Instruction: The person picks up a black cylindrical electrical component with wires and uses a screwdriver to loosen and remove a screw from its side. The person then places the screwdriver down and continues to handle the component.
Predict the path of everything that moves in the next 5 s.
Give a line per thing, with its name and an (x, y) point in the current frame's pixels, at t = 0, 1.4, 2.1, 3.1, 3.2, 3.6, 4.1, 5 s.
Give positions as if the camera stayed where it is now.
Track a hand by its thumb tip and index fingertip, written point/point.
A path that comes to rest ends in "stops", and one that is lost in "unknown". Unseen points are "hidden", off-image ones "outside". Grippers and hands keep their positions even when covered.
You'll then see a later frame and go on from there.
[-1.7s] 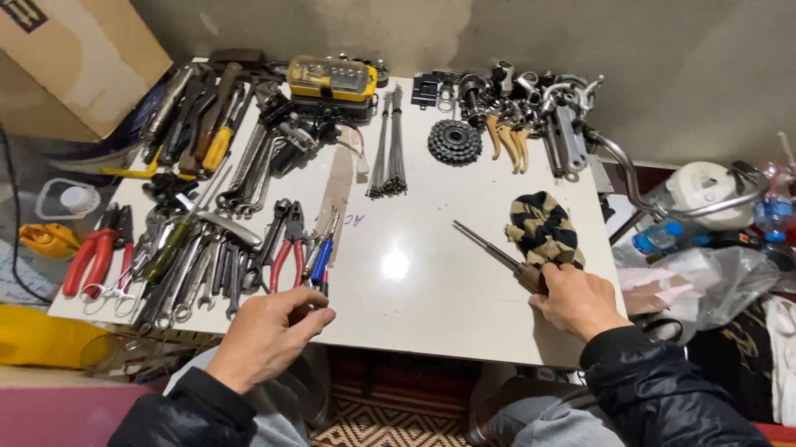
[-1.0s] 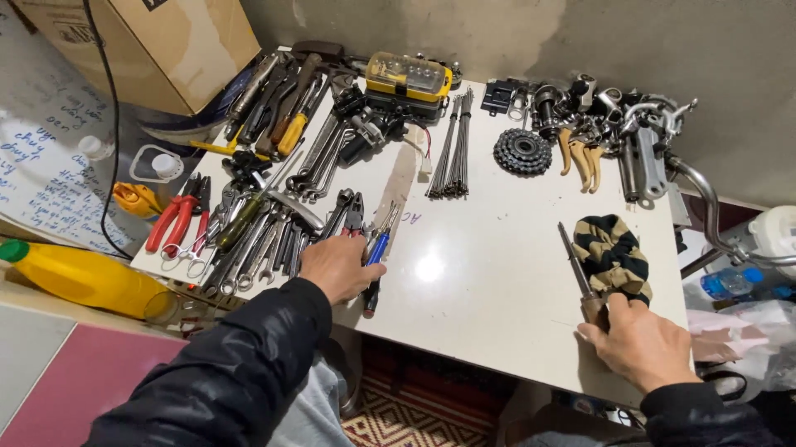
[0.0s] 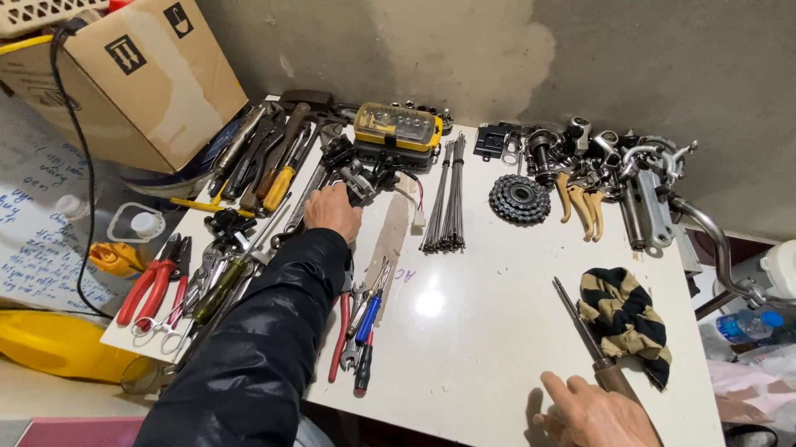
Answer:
black cylindrical ignition switch with wires: (358, 184) (490, 327) (518, 367) (518, 379) (523, 384) (537, 395) (543, 397) (530, 381)
left hand: (357, 208)/(344, 196) (474, 337)/(489, 327) (501, 374)/(520, 364) (507, 344)/(515, 364) (512, 351)/(519, 371) (536, 377)/(527, 389) (560, 390)/(542, 371) (520, 346)/(522, 343)
right hand: (544, 425)/(549, 387) (516, 380)/(530, 328) (542, 360)/(537, 313) (537, 385)/(533, 328) (547, 372)/(531, 331) (546, 387)/(529, 361) (544, 389)/(540, 361) (546, 392)/(539, 346)

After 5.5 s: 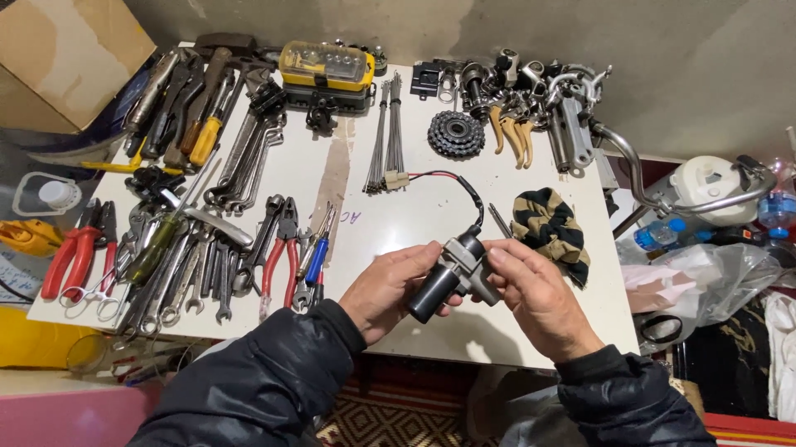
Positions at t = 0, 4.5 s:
left hand: (440, 242)/(461, 258) (75, 315)/(64, 258)
right hand: (492, 249)/(471, 243) (471, 251)/(457, 236)

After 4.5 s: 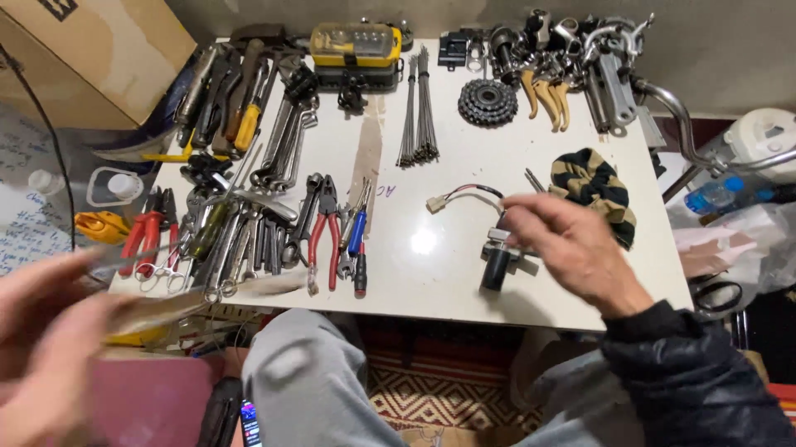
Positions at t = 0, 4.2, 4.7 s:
left hand: (156, 277)/(144, 227) outside/(386, 3) unknown

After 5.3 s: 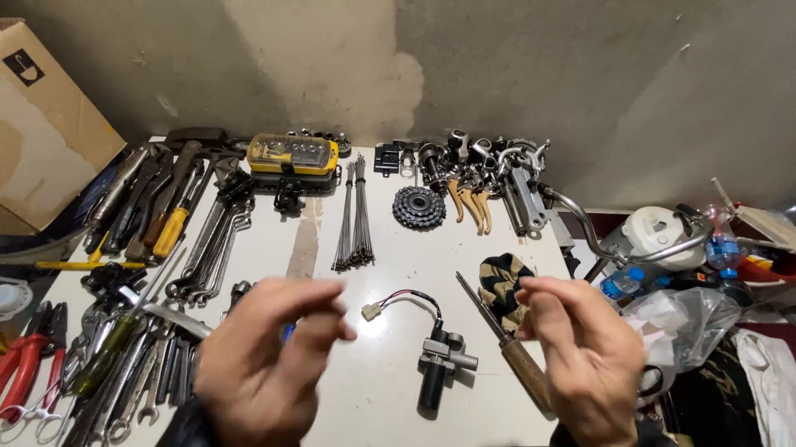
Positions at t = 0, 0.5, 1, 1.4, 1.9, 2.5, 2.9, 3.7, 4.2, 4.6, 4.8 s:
black cylindrical ignition switch with wires: (437, 365) (437, 365) (432, 355) (434, 331) (425, 323) (426, 307) (424, 317) (403, 312) (361, 282) (359, 271) (356, 266)
left hand: (327, 326)/(340, 288) (371, 306)/(365, 295) (403, 326)/(398, 326) (416, 293)/(411, 322) (444, 311)/(443, 297) (429, 318)/(425, 274) (439, 332)/(430, 283) (397, 257)/(429, 287) (351, 239)/(382, 264) (357, 235)/(374, 253) (353, 231)/(370, 248)
right hand: (544, 302)/(524, 284) (452, 359)/(471, 329) (445, 357)/(451, 337) (450, 325)/(449, 313) (449, 318)/(447, 286) (455, 325)/(452, 270) (436, 332)/(436, 290) (415, 335)/(436, 285) (496, 379)/(518, 356) (523, 380)/(547, 366) (520, 376)/(530, 368)

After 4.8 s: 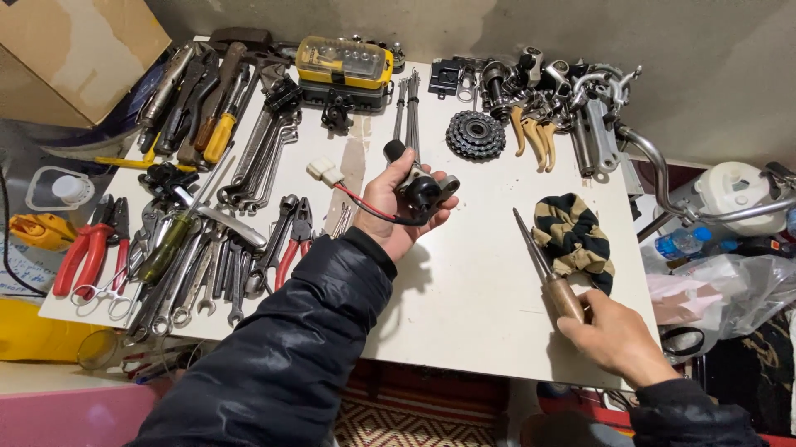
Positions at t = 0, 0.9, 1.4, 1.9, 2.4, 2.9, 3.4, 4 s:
black cylindrical ignition switch with wires: (415, 185) (404, 173) (406, 168) (405, 165) (401, 163) (400, 166) stops
wooden-handled screwdriver: (551, 279) (495, 275) (498, 277) (497, 277) (491, 280) (500, 277) stops
left hand: (410, 150)/(426, 171) (405, 141)/(415, 159) (413, 145)/(423, 159) (413, 146)/(420, 155) (413, 147)/(422, 154) (416, 150)/(424, 163) (426, 159)/(424, 164) (417, 154)/(419, 162)
right hand: (565, 320)/(574, 315) (520, 332)/(522, 296) (525, 334)/(523, 300) (528, 328)/(513, 304) (509, 341)/(516, 297) (523, 329)/(515, 289) (522, 325)/(513, 290) (509, 325)/(524, 275)

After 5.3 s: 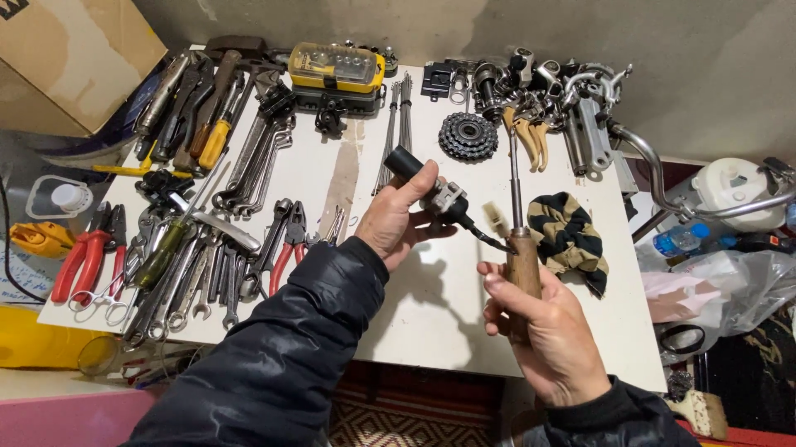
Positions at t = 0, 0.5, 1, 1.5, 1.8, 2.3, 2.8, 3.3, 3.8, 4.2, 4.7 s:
black cylindrical ignition switch with wires: (429, 190) (426, 197) (392, 176) (400, 177) (405, 179) (406, 173) (404, 176) (401, 177) (396, 182) (389, 182) (427, 196)
wooden-handled screwdriver: (519, 231) (492, 254) (518, 287) (508, 285) (507, 283) (508, 289) (501, 292) (500, 290) (495, 287) (528, 267) (552, 229)
left hand: (435, 168)/(443, 186) (399, 148)/(437, 184) (366, 134)/(402, 168) (384, 141)/(406, 167) (393, 143)/(412, 170) (400, 145)/(412, 162) (399, 146)/(415, 174) (401, 150)/(410, 180) (394, 150)/(409, 187) (381, 150)/(390, 184) (419, 181)/(432, 201)
right hand: (489, 279)/(494, 262) (517, 288)/(501, 270) (546, 322)/(537, 294) (538, 322)/(528, 290) (537, 321)/(526, 290) (538, 327)/(526, 294) (529, 329)/(516, 297) (505, 328)/(522, 283) (506, 326)/(525, 281) (536, 314)/(556, 277) (496, 263)/(514, 246)

